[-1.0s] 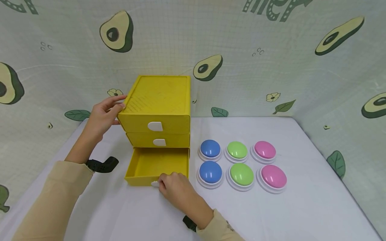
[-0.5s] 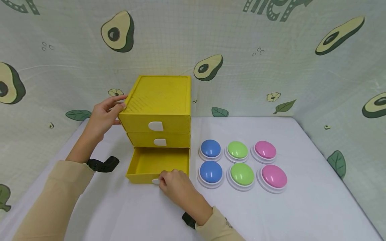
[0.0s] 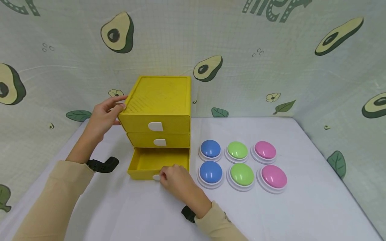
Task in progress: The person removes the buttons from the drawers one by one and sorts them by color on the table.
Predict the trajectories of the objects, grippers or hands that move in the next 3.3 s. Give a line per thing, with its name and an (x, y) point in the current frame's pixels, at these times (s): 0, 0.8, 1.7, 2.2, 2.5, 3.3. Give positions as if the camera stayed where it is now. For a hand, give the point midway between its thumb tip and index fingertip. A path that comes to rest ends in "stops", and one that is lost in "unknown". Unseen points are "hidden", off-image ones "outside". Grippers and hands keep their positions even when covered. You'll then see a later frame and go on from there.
yellow plastic drawer: (159, 165) (160, 158) (161, 155) stops
right hand: (160, 179) (162, 165) (164, 157) (164, 155) (164, 155) (165, 163)

